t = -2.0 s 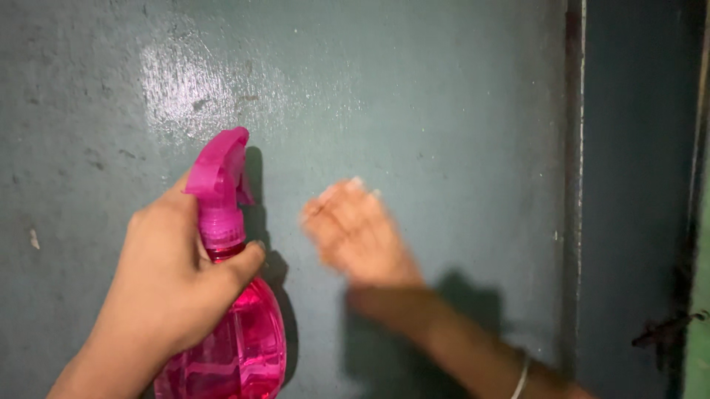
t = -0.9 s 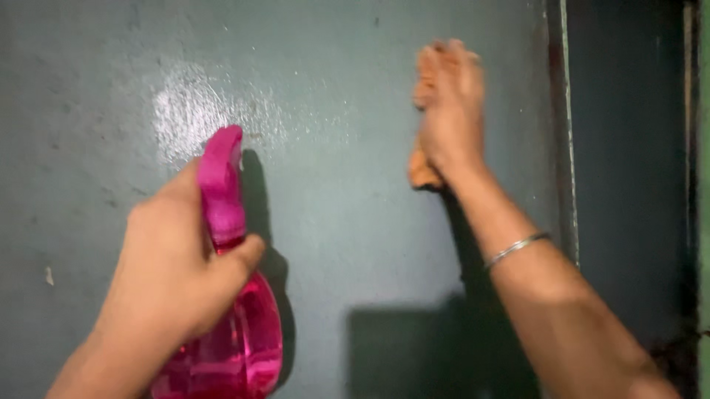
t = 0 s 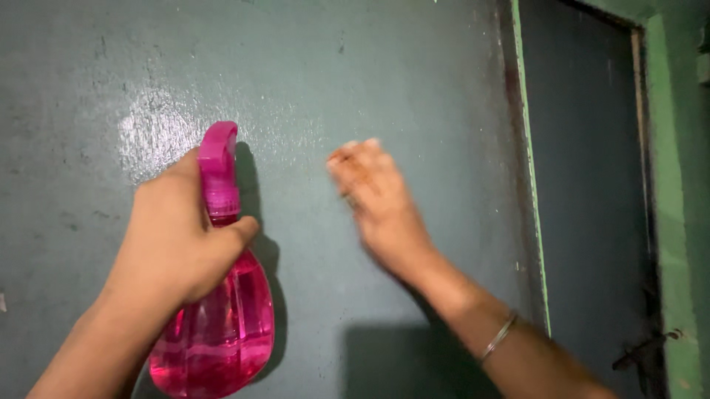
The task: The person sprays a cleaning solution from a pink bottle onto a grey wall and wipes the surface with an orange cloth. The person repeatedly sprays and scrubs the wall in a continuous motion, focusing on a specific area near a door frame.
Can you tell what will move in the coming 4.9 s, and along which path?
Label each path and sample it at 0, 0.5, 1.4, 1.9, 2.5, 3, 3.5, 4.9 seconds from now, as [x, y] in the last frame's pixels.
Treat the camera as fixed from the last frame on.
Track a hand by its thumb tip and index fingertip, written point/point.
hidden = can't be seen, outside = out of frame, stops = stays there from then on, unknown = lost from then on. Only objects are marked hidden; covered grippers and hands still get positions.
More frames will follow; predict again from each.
orange cloth: [346, 172] [389, 99] [390, 96] [362, 88] [303, 66] [401, 131] [310, 150] [296, 254]
right hand: [360, 192]/[336, 160] [393, 79]/[397, 44] [392, 84]/[394, 49] [376, 87]/[351, 40] [314, 72]/[298, 39] [412, 121]/[404, 85] [299, 186]/[324, 123] [320, 286]/[288, 271]

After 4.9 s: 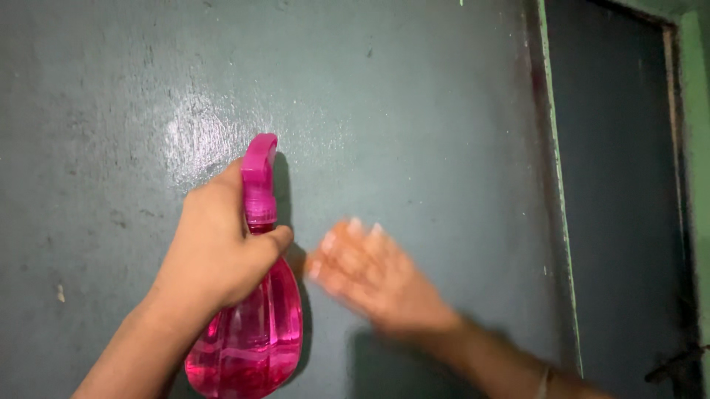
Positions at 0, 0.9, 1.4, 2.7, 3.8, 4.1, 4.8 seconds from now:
pink spray bottle: [253, 279] [283, 365] outside [349, 384] outside [377, 391] [383, 398]
orange cloth: [331, 253] [366, 336] hidden [409, 288] [504, 235] [506, 209] [525, 239]
left hand: [282, 229]/[265, 181] [314, 315]/[306, 231] [355, 393]/[361, 345] [369, 390]/[362, 306] outside/[392, 327] outside/[383, 328] outside/[392, 330]
right hand: [354, 284]/[324, 269] [387, 377]/[360, 355] outside [417, 323]/[400, 294] [513, 241]/[503, 206] [511, 220]/[505, 187] [530, 242]/[525, 211]

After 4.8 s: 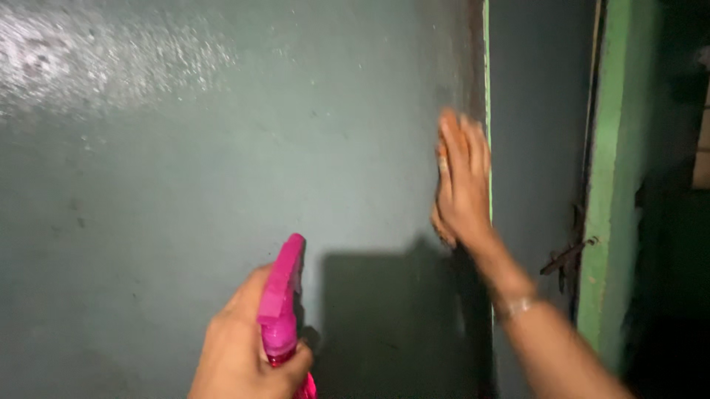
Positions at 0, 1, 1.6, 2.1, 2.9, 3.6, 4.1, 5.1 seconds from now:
pink spray bottle: [282, 344] [259, 327] [166, 267] [146, 272] [7, 297] outside outside outside
orange cloth: [443, 157] [394, 210] [296, 205] [320, 138] [243, 214] [107, 113] outside outside
left hand: [302, 341]/[293, 270] [284, 287]/[261, 202] [191, 216]/[147, 147] [170, 215]/[132, 156] [39, 227]/outside [6, 245]/outside outside outside
right hand: [448, 160]/[444, 126] [397, 231]/[387, 201] [321, 241]/[286, 211] [336, 164]/[306, 139] [265, 242]/[227, 224] [152, 162]/[71, 115] outside [229, 38]/outside

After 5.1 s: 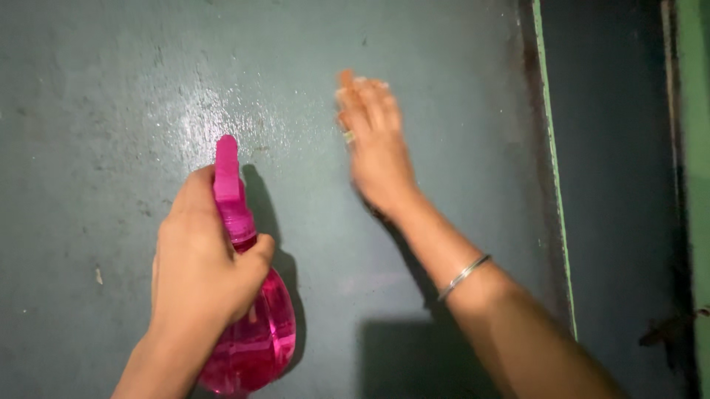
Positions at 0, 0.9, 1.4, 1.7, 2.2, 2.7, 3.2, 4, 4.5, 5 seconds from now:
pink spray bottle: [246, 283] [245, 281] [245, 287] [253, 294] [250, 293] [248, 294] [277, 289] [299, 363] [347, 377] [345, 373]
orange cloth: [348, 105] [348, 84] [271, 164] [418, 114] [309, 47] [386, 84] [380, 128] [468, 218] [385, 252] [363, 263]
left hand: [260, 234]/[220, 175] [258, 232]/[224, 171] [261, 241]/[226, 170] [266, 250]/[233, 178] [262, 253]/[224, 179] [264, 250]/[230, 178] [293, 244]/[264, 168] [315, 342]/[296, 261] [363, 364]/[350, 282] [358, 339]/[337, 268]
right hand: [366, 137]/[344, 93] [362, 104]/[338, 66] [298, 190]/[258, 176] [430, 126]/[407, 87] [310, 61]/[303, 5] [401, 110]/[382, 53] [383, 159]/[382, 110] [457, 226]/[465, 186] [398, 303]/[377, 251] [369, 307]/[347, 268]

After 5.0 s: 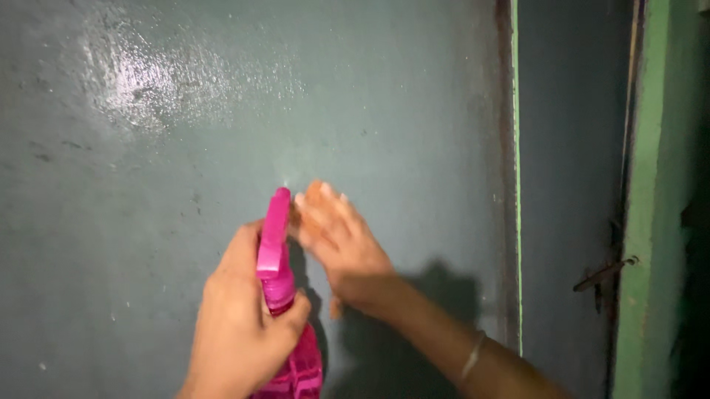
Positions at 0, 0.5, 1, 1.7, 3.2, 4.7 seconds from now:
pink spray bottle: [284, 327] [255, 354] [256, 364] [259, 363] [255, 366] [189, 346]
orange cloth: [313, 216] [350, 173] [344, 196] [330, 270] [362, 189] [277, 194]
left hand: [299, 293]/[277, 220] [275, 317]/[257, 248] [274, 325]/[254, 260] [277, 328]/[256, 263] [293, 324]/[255, 266] [216, 303]/[180, 238]
right hand: [320, 261]/[294, 221] [358, 210]/[337, 171] [359, 218]/[330, 195] [343, 290]/[321, 274] [351, 226]/[354, 188] [311, 236]/[261, 209]

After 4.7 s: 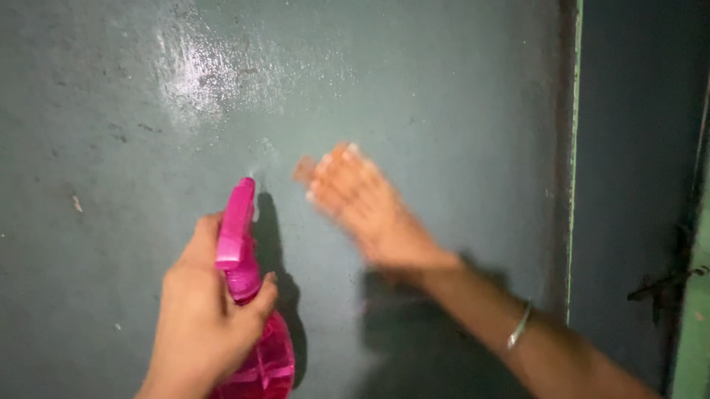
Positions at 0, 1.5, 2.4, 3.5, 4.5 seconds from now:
pink spray bottle: [247, 316] [207, 286] [218, 247] [219, 191] [230, 192]
orange cloth: [326, 177] [182, 120] [317, 208] [265, 71] [313, 252]
left hand: [271, 278]/[240, 215] [237, 243]/[204, 171] [262, 194]/[226, 126] [241, 133]/[226, 105] [253, 136]/[230, 120]
right hand: [357, 220]/[312, 191] [225, 164]/[170, 159] [340, 263]/[292, 222] [277, 115]/[247, 86] [329, 276]/[296, 267]

